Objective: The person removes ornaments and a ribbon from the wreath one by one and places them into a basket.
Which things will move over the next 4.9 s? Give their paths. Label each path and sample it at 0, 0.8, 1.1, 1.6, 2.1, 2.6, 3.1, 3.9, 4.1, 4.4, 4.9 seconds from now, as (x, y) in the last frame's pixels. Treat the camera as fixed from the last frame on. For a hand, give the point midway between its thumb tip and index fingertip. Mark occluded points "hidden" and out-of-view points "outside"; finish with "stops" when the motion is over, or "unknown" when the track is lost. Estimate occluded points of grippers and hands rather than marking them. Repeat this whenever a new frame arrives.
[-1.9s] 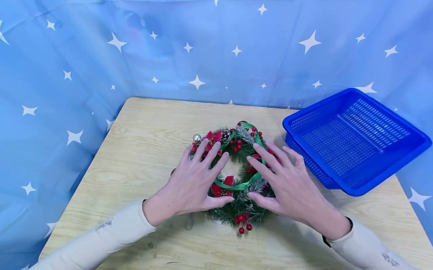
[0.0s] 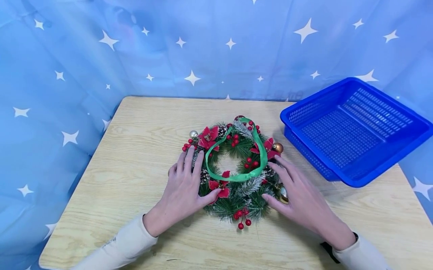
large silver ball ornament: (284, 195) (287, 194) (289, 191) (290, 189) (290, 187) (292, 182) (303, 164) (325, 137) (325, 134) (323, 131) (321, 138)
right hand: (272, 179) (281, 183) (283, 182) (287, 190) (289, 187) (292, 181) (305, 163) (327, 136) (327, 133) (326, 131) (321, 138)

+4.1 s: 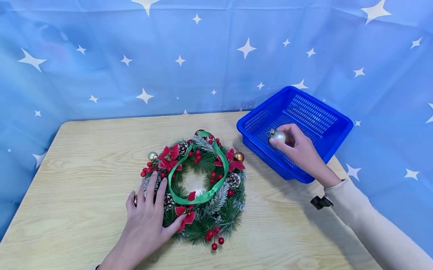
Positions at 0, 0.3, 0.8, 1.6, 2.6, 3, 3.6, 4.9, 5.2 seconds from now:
large silver ball ornament: (278, 137) (276, 135) (275, 141) (275, 146) (269, 141) stops
small gold ball ornament: (239, 157) (239, 157) (239, 157) (239, 157) (239, 157) (240, 161) (243, 167) (244, 184) hidden
shiny red ball ornament: (200, 133) (200, 133) (200, 133) (200, 133) (200, 133) (205, 134) (211, 138) (224, 143) (225, 145)
left hand: (180, 197) (180, 197) (180, 197) (180, 196) (179, 194) (178, 192) (171, 194) (175, 196) (172, 192)
right hand: (280, 136) (278, 134) (275, 141) (276, 146) (243, 177) (231, 184) (225, 189) (230, 177) (225, 179)

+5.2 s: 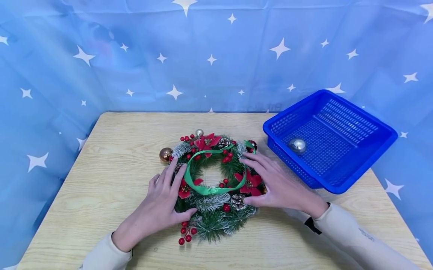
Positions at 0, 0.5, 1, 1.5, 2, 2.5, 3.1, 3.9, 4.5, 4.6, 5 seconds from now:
shiny red ball ornament: (251, 146) (253, 149) (258, 154) (258, 156) stops
right hand: (248, 180) (244, 183) (240, 186) (239, 187) (249, 187) (259, 193) (259, 199) (260, 206) (262, 208) (262, 208) (265, 204)

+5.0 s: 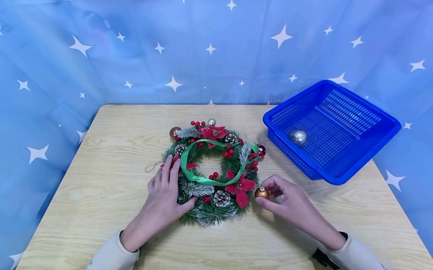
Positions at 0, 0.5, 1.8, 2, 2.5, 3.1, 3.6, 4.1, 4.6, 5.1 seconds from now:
small gold ball ornament: (262, 194) (266, 184) (295, 150) (301, 144) (311, 136) (307, 139) (305, 145) (306, 147) (306, 148) (300, 146)
right hand: (264, 196) (270, 186) (301, 151) (307, 146) (316, 138) (311, 142) (310, 148) (310, 151) (311, 152) (312, 142)

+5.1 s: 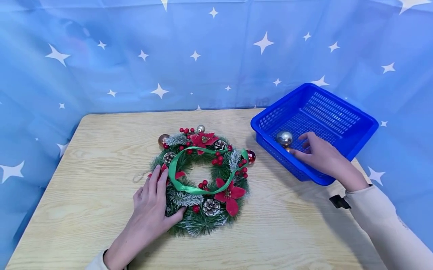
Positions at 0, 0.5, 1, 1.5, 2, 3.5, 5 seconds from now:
right hand: (300, 146) (297, 139) (267, 158) (243, 175) (234, 176) (232, 182) (234, 176)

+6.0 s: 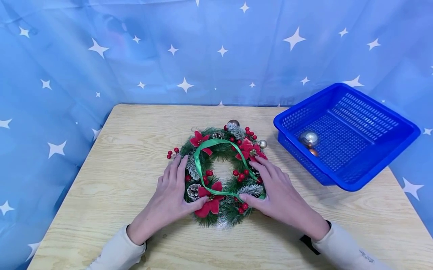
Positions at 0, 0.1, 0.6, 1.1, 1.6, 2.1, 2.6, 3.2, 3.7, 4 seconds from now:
shiny red ball ornament: hidden hidden (270, 209) (270, 209) (270, 209) (269, 208) (270, 208) (272, 205) (275, 196) (278, 191)
right hand: (251, 177) (252, 177) (260, 182) (269, 188) (274, 193) (270, 207) (271, 211) (272, 207) (277, 198) (281, 192)

